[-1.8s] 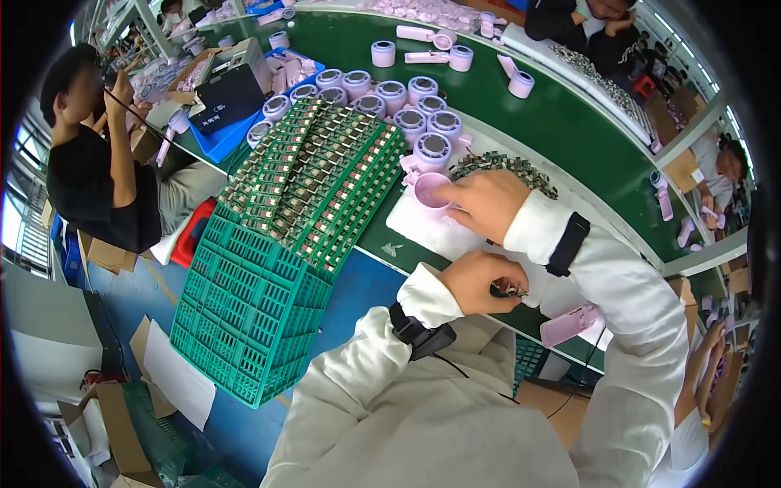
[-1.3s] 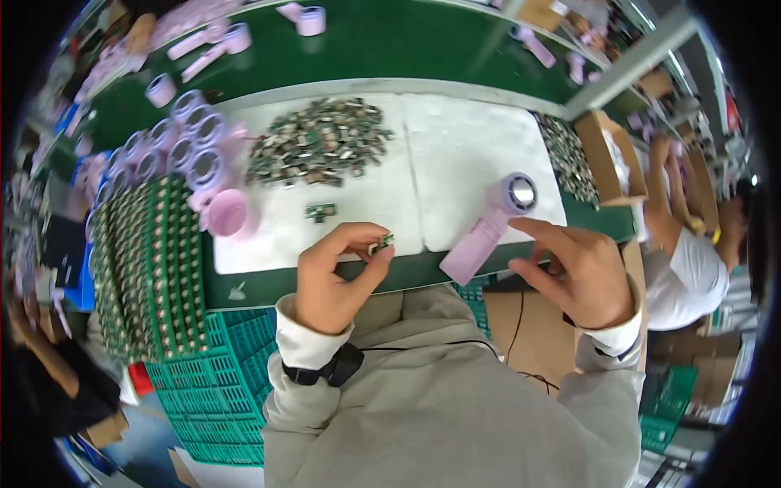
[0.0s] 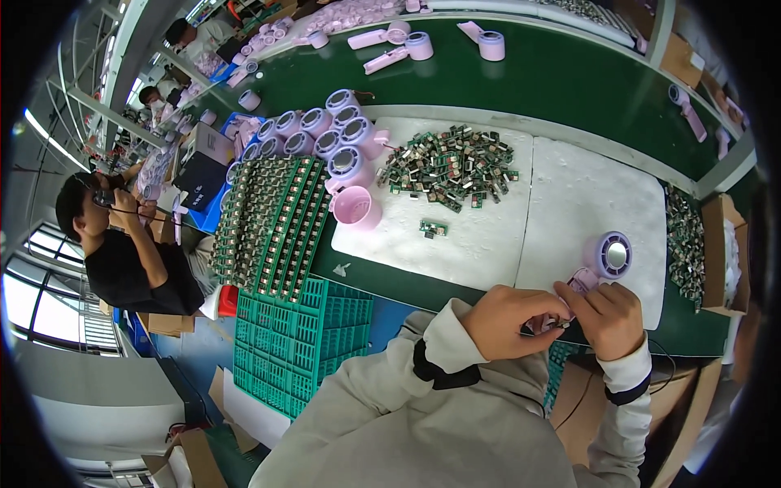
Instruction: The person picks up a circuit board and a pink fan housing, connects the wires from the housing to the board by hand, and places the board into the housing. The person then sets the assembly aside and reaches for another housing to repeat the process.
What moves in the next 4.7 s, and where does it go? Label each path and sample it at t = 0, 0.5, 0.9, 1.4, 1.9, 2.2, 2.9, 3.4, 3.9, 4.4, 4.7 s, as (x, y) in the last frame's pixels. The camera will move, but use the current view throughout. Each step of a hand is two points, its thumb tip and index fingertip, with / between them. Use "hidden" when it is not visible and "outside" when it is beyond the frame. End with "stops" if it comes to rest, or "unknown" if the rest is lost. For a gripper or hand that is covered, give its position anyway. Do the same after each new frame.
pink fan housing with purple head: (592, 276) (579, 279) (582, 286) (585, 287) (582, 281) (582, 296) (580, 302) (580, 300) (577, 307) (574, 300) (574, 298)
small green circuit board: (556, 325) (546, 322) (552, 335) (551, 338) (542, 281) (546, 279) (552, 291) (547, 292) (546, 300) (546, 288) (546, 282)
left hand: (554, 333)/(566, 316) (541, 333)/(554, 318) (543, 343)/(557, 328) (544, 345)/(558, 331) (539, 298)/(549, 276) (538, 292)/(551, 266) (538, 296)/(556, 278) (534, 299)/(552, 279) (531, 309)/(549, 288) (533, 298)/(544, 273) (535, 296)/(546, 270)
right hand: (579, 313)/(565, 285) (574, 292)/(571, 271) (575, 308)/(571, 288) (569, 304)/(567, 289) (569, 290)/(571, 275) (568, 301)/(573, 291) (566, 308)/(571, 300) (566, 309)/(570, 301) (555, 319)/(561, 309) (556, 313)/(562, 295) (561, 313)/(564, 292)

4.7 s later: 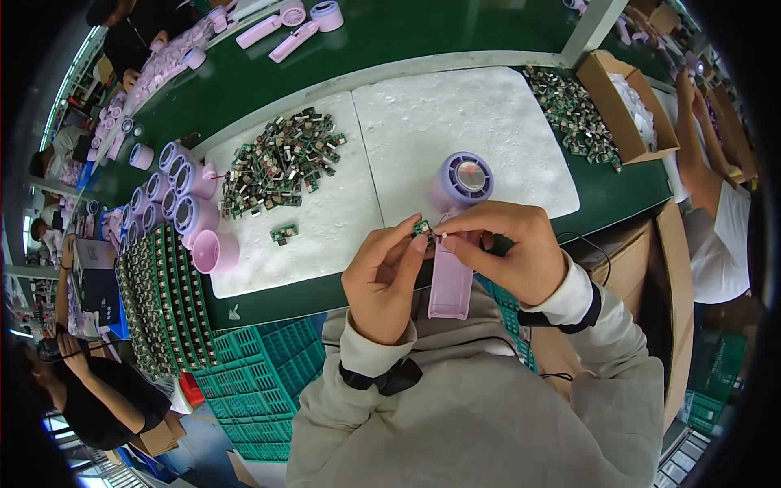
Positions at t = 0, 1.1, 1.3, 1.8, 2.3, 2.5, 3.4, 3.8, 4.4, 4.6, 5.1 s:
pink fan housing with purple head: (458, 229) (471, 226) (469, 226) (463, 227) (474, 227) (497, 222) (498, 43) (491, 1) stops
small green circuit board: (422, 228) (446, 241) (444, 241) (440, 241) (448, 232) (451, 247) hidden hidden hidden hidden hidden
pink fan housing with purple head: hidden hidden hidden hidden hidden (357, 16) (357, 16) (378, 18) (386, 180) (421, 209) (428, 220)
small green circuit board: (284, 233) (284, 233) (284, 233) (284, 233) (284, 233) (284, 233) (291, 235) (291, 233) (285, 236) (309, 242) (388, 263)
left hand: (419, 247)/(415, 216) (435, 255)/(442, 228) (433, 256)/(438, 230) (429, 261)/(434, 233) (432, 255)/(434, 225) (377, 260)/(368, 229) (313, 248)/(299, 231) (311, 243)/(298, 229) (297, 250)/(286, 231) (292, 254)/(285, 229) (390, 268)/(392, 245)
right hand: (454, 250)/(443, 229) (475, 248)/(472, 236) (472, 250)/(470, 238) (458, 254)/(455, 243) (458, 250)/(456, 234) (481, 225)/(477, 211) (423, 20)/outside (414, 35)/(404, 23) (504, 212)/(500, 201) (479, 266)/(468, 246) (464, 210)/(446, 192)

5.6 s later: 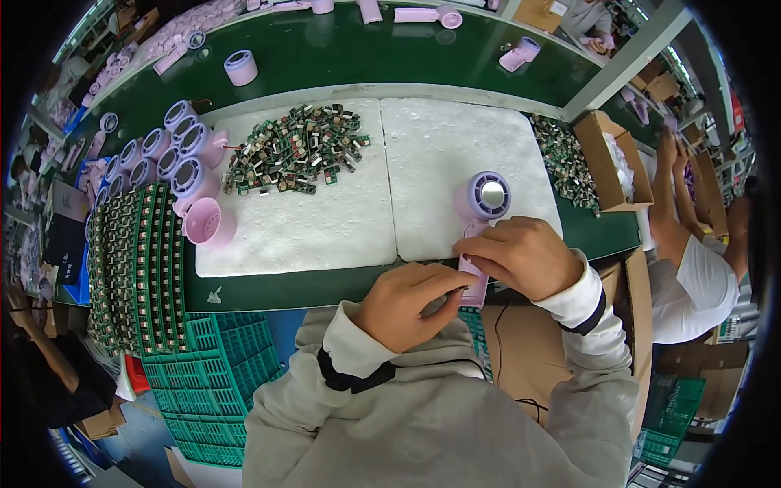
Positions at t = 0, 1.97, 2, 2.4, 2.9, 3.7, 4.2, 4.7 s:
pink fan housing with purple head: (478, 234) (473, 239) (473, 238) (475, 236) (477, 237) (486, 252) (485, 253) (480, 260)
small green circuit board: (461, 288) (426, 253) (426, 253) (429, 252) (433, 251) (441, 250) (449, 260) (451, 269)
left hand: (451, 296)/(472, 280) (428, 269)/(423, 241) (427, 269)/(422, 242) (433, 262)/(440, 243) (431, 262)/(429, 236) (427, 263)/(431, 234) (430, 273)/(440, 247) (427, 288)/(442, 264)
right hand: (479, 263)/(464, 249) (453, 259)/(446, 245) (453, 259)/(447, 245) (451, 257)/(455, 241) (458, 262)/(458, 250) (462, 261)/(466, 249) (464, 267)/(467, 256) (463, 280)/(463, 258)

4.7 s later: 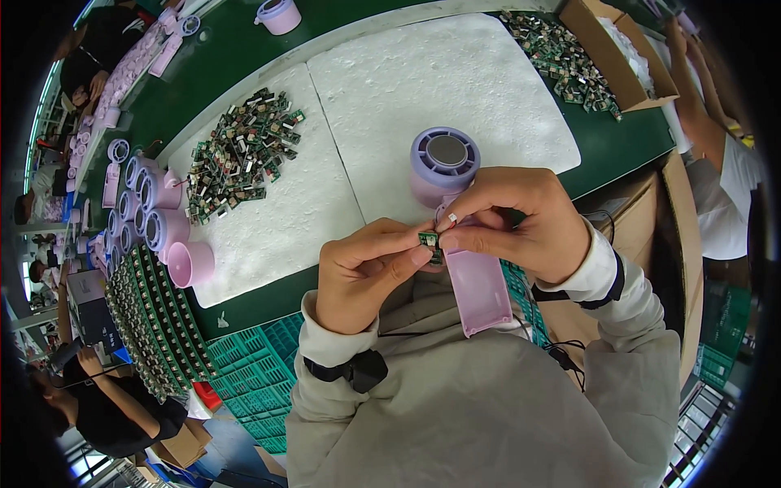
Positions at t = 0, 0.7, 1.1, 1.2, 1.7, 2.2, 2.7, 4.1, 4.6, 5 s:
pink fan housing with purple head: (461, 222) (455, 211) (456, 206) (453, 205) (453, 204) (460, 199) (463, 192) hidden hidden outside
small green circuit board: (428, 240) (419, 220) (421, 219) (425, 218) (427, 218) (438, 211) (452, 202) hidden hidden hidden
pink fan housing with purple head: hidden hidden hidden hidden hidden outside outside (273, 23) (168, 163) (168, 163)
small green circuit board: hidden hidden hidden hidden hidden hidden hidden (283, 204) (302, 212) (309, 224)
left hand: (416, 261)/(423, 232) (412, 242)/(411, 212) (415, 241)/(414, 208) (416, 240)/(416, 205) (417, 237)/(419, 206) (425, 235)/(425, 205) (430, 233)/(424, 199) (291, 222)/(269, 206) (307, 231)/(285, 212) (311, 252)/(294, 223)
right hand: (454, 244)/(445, 220) (455, 243)/(445, 230) (457, 224)/(449, 212) (456, 222)/(449, 211) (459, 222)/(450, 211) (459, 211)/(454, 201) (469, 198)/(462, 182) (303, 32)/outside (169, 123)/(182, 106) (204, 56)/(200, 29)

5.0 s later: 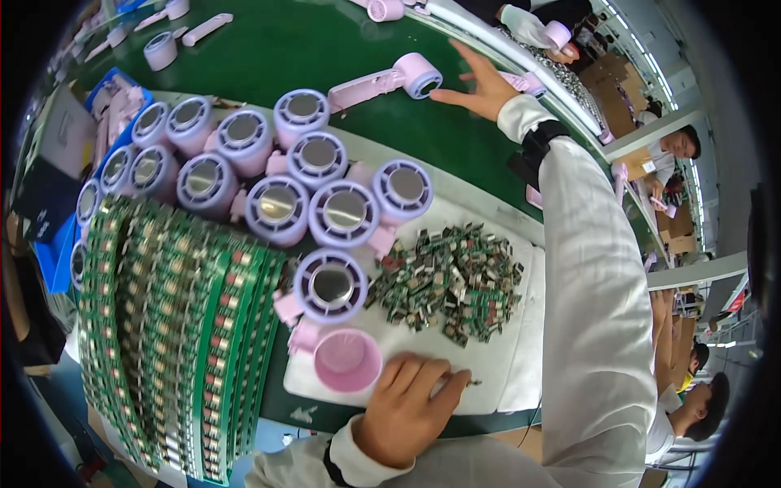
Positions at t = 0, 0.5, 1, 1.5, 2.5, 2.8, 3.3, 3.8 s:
pink fan housing with purple head: (522, 83) (535, 89) (587, 282) (529, 391) (547, 402) (542, 403) (563, 402) (563, 405)
small green circuit board: (473, 382) (466, 395) (453, 371) (491, 418) (484, 395) (504, 406) (502, 371) (504, 372)
left hand: (448, 395)/(463, 374) (438, 404)/(457, 385) (437, 382)/(459, 365) (484, 428)/(499, 412) (478, 407)/(488, 387) (496, 413)/(509, 394) (496, 381)/(509, 360) (492, 385)/(507, 363)
right hand: (437, 85)/(450, 53) (532, 81)/(533, 72) (627, 303)/(620, 305) (514, 405)/(522, 399) (503, 398)/(510, 390) (505, 404)/(506, 397) (519, 385)/(523, 378) (514, 390)/(523, 382)

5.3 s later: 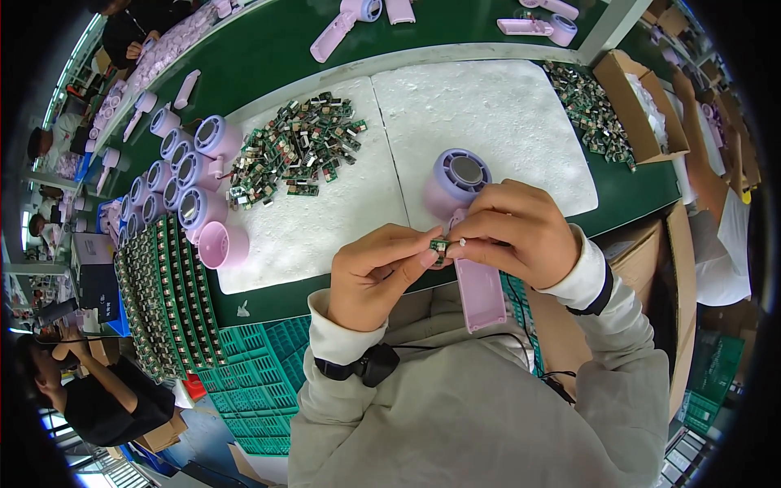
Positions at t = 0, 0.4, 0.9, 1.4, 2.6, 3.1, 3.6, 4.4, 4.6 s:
pink fan housing with purple head: (467, 232) (468, 231) (471, 232) (462, 226) (466, 217) (469, 219) (462, 216) (457, 138) (416, 26)
small green circuit board: (438, 246) (442, 245) (447, 240) (433, 225) (438, 226) (453, 237) (443, 230) (443, 163) (399, 32)
left hand: (428, 261)/(440, 232) (430, 261)/(443, 235) (433, 257)/(446, 230) (425, 243)/(430, 214) (428, 244)/(431, 214) (435, 252)/(446, 226) (431, 254)/(439, 229) (333, 214)/(307, 192) (336, 208)/(302, 186)
right hand: (462, 256)/(461, 239) (460, 256)/(461, 239) (464, 253)/(466, 234) (466, 259)/(458, 242) (473, 235)/(464, 219) (481, 242)/(475, 231) (456, 247)/(453, 233) (461, 118)/(416, 78) (444, 18)/outside

